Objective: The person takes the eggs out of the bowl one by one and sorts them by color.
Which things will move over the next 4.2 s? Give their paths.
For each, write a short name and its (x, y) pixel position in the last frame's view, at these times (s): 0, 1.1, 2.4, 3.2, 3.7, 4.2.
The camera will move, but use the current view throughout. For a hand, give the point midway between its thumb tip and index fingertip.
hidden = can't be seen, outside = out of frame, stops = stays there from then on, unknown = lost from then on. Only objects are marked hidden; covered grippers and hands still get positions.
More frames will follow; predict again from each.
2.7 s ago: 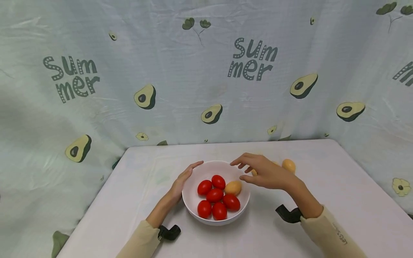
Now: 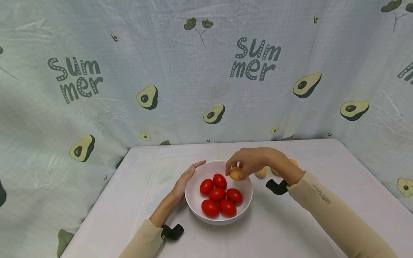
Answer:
tan egg: (237, 174) (260, 164) (290, 155) (308, 156) (310, 161) (309, 163)
right hand: (231, 178) (253, 167) (283, 157) (300, 157) (303, 161) (303, 162)

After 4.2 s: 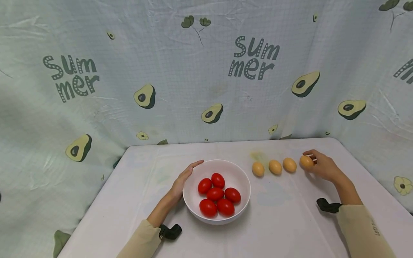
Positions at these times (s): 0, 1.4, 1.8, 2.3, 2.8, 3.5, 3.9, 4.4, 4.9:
right hand: (301, 161) (301, 163) (302, 162) (297, 151) (284, 148) (261, 155) (239, 161) (210, 171) (200, 183)

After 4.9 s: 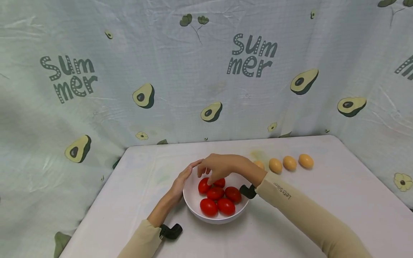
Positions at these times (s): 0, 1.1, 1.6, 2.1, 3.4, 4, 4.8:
red egg: (204, 186) (203, 189) (205, 183) (214, 174) (251, 162) (271, 157) (295, 150)
right hand: (200, 182) (201, 193) (202, 186) (210, 177) (244, 166) (264, 160) (288, 151)

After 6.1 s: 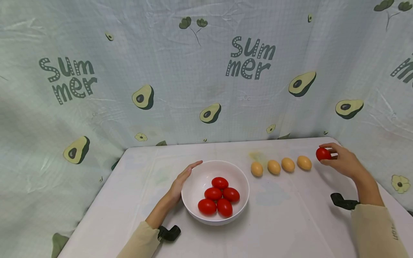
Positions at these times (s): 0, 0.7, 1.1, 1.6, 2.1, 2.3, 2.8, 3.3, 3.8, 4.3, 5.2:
red egg: (323, 155) (324, 161) (322, 161) (323, 161) (316, 159) (298, 167) (268, 181) (260, 188) stops
right hand: (318, 155) (322, 162) (321, 162) (321, 161) (308, 160) (291, 166) (262, 181) (255, 187) (254, 190) (255, 190) (256, 173)

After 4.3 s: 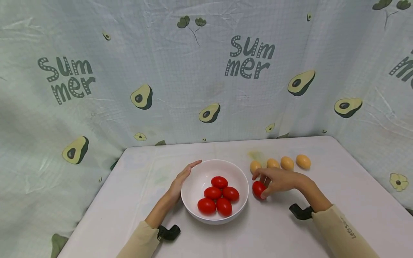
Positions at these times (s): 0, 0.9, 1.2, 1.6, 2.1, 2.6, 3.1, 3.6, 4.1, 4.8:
red egg: (206, 206) (206, 206) (206, 206) (206, 206) (206, 206) (206, 206) (206, 203) (203, 203) (204, 196) (213, 182)
right hand: (254, 189) (256, 172) (249, 171) (234, 172) (206, 185) (201, 193) (202, 201) (200, 207) (201, 199) (209, 185)

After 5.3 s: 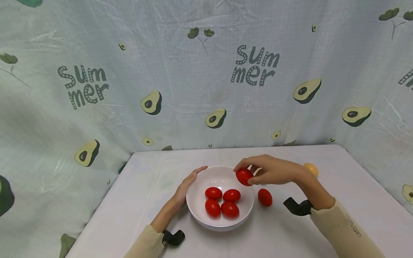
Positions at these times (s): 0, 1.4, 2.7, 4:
red egg: (245, 176) (283, 188) (282, 192) (282, 192)
right hand: (238, 178) (278, 189) stops

